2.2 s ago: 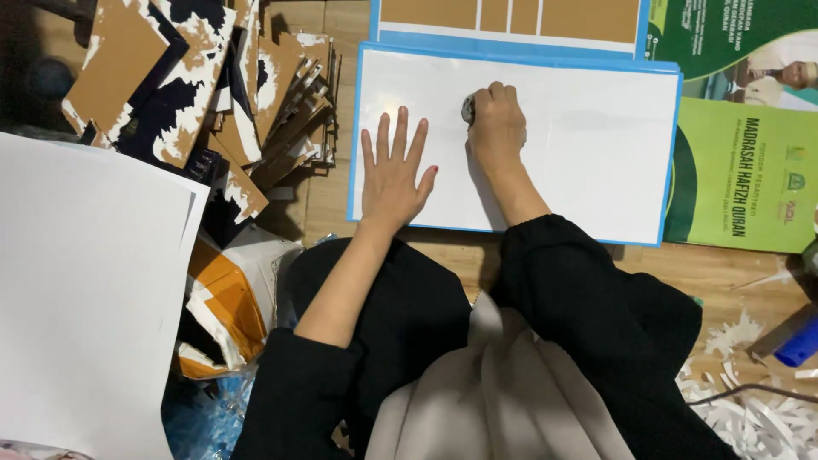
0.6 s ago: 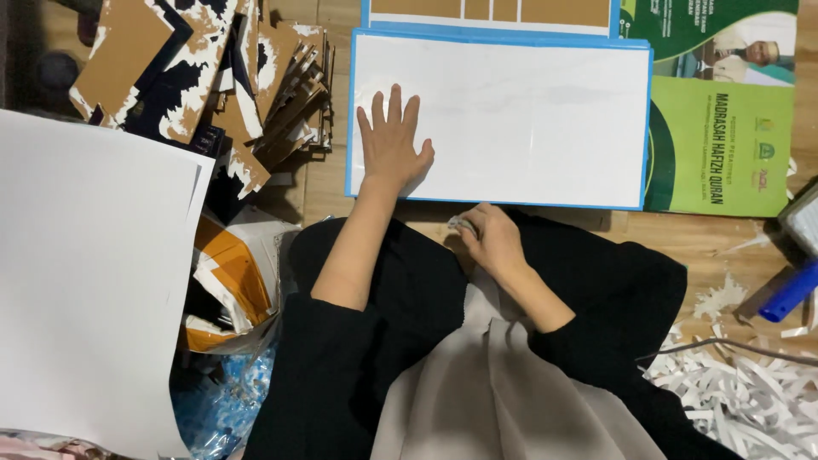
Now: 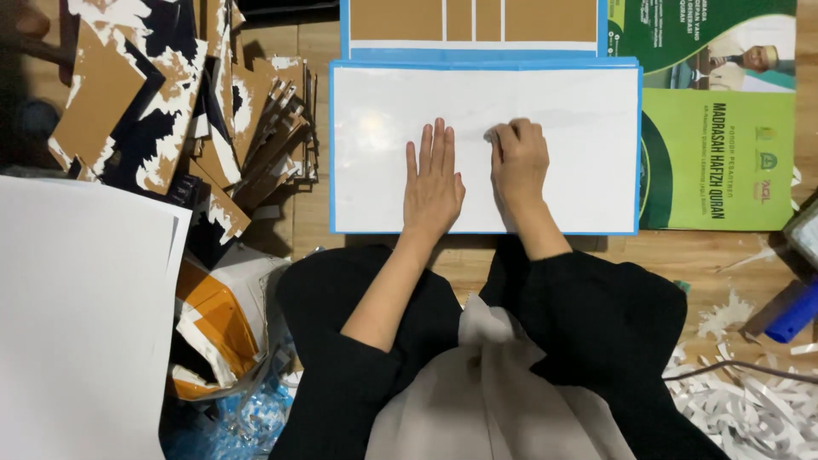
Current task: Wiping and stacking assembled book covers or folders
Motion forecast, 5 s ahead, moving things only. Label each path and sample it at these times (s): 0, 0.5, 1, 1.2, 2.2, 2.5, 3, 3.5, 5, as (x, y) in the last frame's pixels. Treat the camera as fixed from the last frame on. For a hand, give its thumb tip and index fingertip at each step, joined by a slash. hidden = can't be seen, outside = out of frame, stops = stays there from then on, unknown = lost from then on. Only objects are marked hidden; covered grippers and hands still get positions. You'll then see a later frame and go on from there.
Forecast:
small grey wiping cloth: (493, 135) (482, 162) (516, 79) (519, 73) (596, 231) (587, 230) (598, 211) (478, 174) (482, 152)
left hand: (458, 173)/(450, 128) (458, 168)/(446, 123) (458, 169)/(447, 124) (458, 168)/(448, 124) (453, 185)/(424, 146) (453, 185)/(425, 147) (448, 194)/(423, 156) (462, 192)/(457, 150) (460, 189)/(449, 147)
right hand: (493, 137)/(495, 136) (480, 166)/(484, 165) (522, 81)/(523, 84) (526, 80)/(527, 81) (585, 238)/(587, 231) (579, 238)/(579, 233) (587, 218)/(591, 213) (478, 179)/(477, 176) (482, 158)/(485, 157)

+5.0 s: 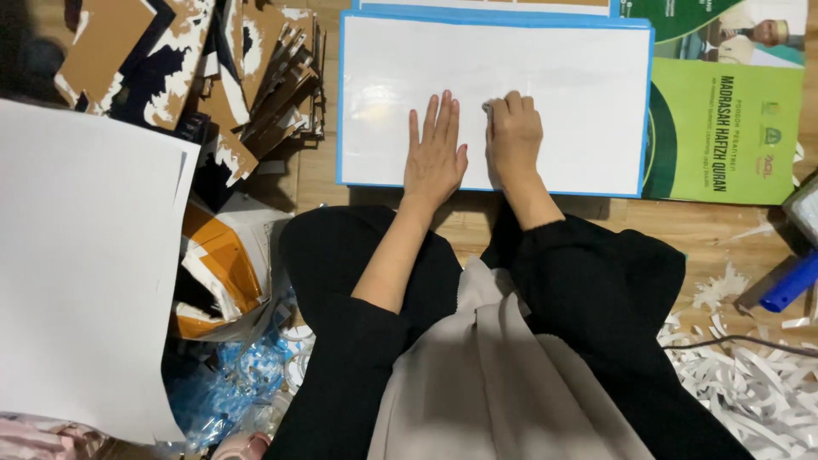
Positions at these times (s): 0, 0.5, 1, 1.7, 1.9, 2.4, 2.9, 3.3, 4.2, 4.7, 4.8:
small grey wiping cloth: (489, 107) (381, 163) (349, 8) (704, 183) (672, 242) (656, 235) stops
left hand: (466, 147)/(457, 103) (469, 143)/(457, 102) (464, 146)/(450, 102) (469, 170)/(456, 118) (464, 169)/(454, 128) (390, 159)/(368, 113) (483, 71)/(462, 26) (462, 102)/(439, 55) (391, 88)/(346, 52) stops
right hand: (489, 117)/(491, 115) (391, 155)/(387, 150) (352, 1)/outside (741, 174)/(744, 183) (697, 230)/(723, 225) (762, 248)/(753, 253) outside/(576, 421) outside/(540, 407) (371, 410)/(337, 304) (367, 405)/(329, 286) (380, 408)/(332, 288)

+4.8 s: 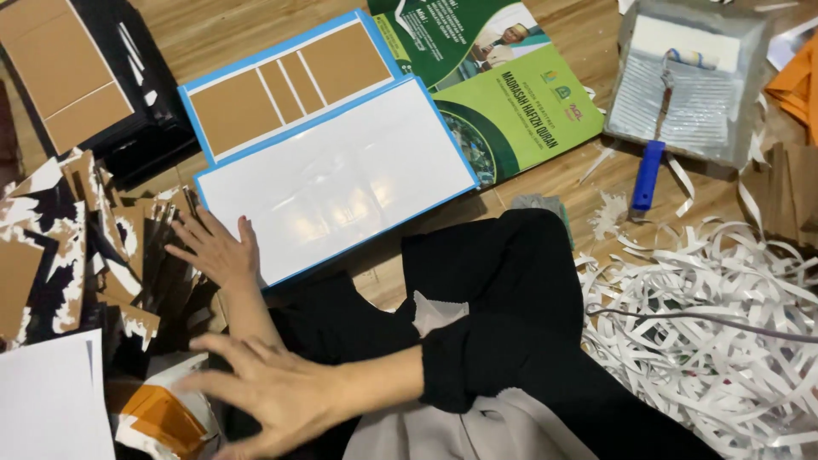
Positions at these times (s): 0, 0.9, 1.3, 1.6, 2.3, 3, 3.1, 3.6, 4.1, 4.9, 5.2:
stack of blue covers with brown cardboard panels: (289, 87) (289, 87) (289, 87) (289, 87) (289, 87) (289, 87) (289, 87) (294, 86) (293, 85) (299, 84) (305, 75)
left hand: (240, 216)/(193, 208) (241, 220)/(199, 212) (341, 192)/(302, 172) (341, 189)/(302, 171) (273, 189)/(228, 176) (216, 163)/(186, 156) (197, 149)/(176, 151) (212, 129)/(209, 152) (197, 103)/(194, 128) (210, 103)/(214, 113) (219, 89)/(215, 92)
right hand: (223, 459)/(173, 384) (212, 412)/(181, 346) (333, 112)/(353, 56) (354, 158)/(372, 117) (406, 120)/(415, 88) (432, 77)/(428, 82) (420, 57)/(412, 57) (391, 52)/(405, 64) (381, 41)/(406, 57) (378, 50)/(404, 61) (383, 61)/(416, 54)

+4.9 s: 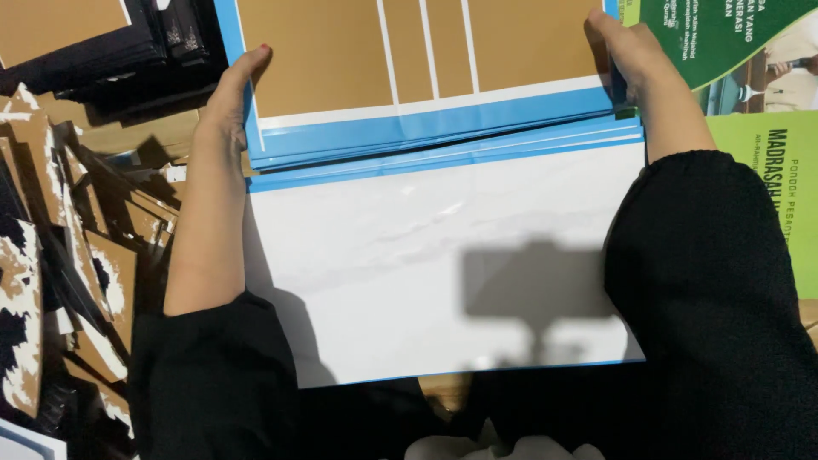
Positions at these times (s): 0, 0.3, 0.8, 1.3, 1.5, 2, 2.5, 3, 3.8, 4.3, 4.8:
stack of blue covers with brown cardboard panels: (427, 49) (446, 42) (525, 27) outside (578, 411) outside outside outside outside outside outside
left hand: (266, 51)/(270, 54) (286, 45)/(279, 33) (241, 100)/outside outside outside outside outside outside outside outside outside
right hand: (592, 16)/(618, 37) (587, 40)/(646, 33) (718, 9)/(695, 1) outside outside outside unknown

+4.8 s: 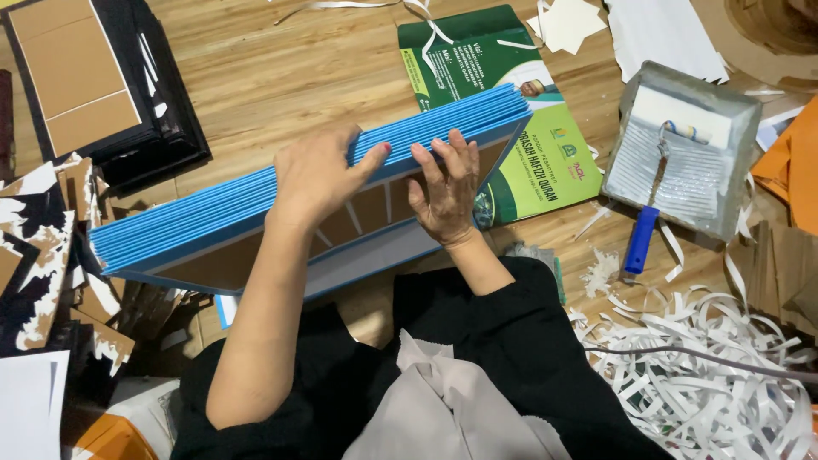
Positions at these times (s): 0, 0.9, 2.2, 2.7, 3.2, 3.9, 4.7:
left hand: (381, 147)/(360, 146) (383, 152)/(360, 154) (380, 135)/(355, 142) (382, 135)/(359, 134) (386, 138)/(361, 141) (339, 196)/(305, 162) (185, 247)/(109, 227)
right hand: (410, 183)/(415, 147) (411, 184)/(413, 146) (404, 177)/(410, 135) (402, 172)/(408, 132) (407, 186)/(413, 143) (391, 161)/(412, 115) unknown

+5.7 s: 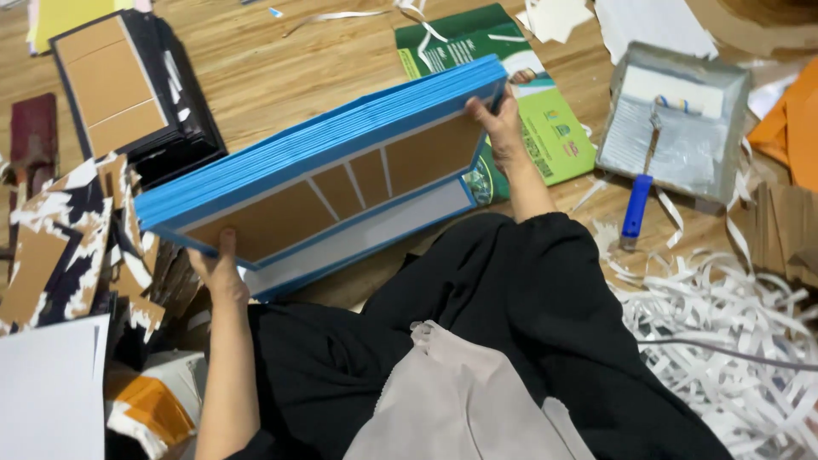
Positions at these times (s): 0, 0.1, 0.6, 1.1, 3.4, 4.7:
left hand: (227, 232)/(200, 223) (207, 235)/(205, 237) (140, 207)/(164, 190) (139, 202)/(161, 187) (138, 207)/(160, 178) (113, 225)/(96, 217)
right hand: (470, 99)/(482, 78) (505, 74)/(502, 66) (495, 52)/(472, 61) (496, 52)/(470, 58) (526, 58)/(482, 70) (523, 66)/(499, 75)

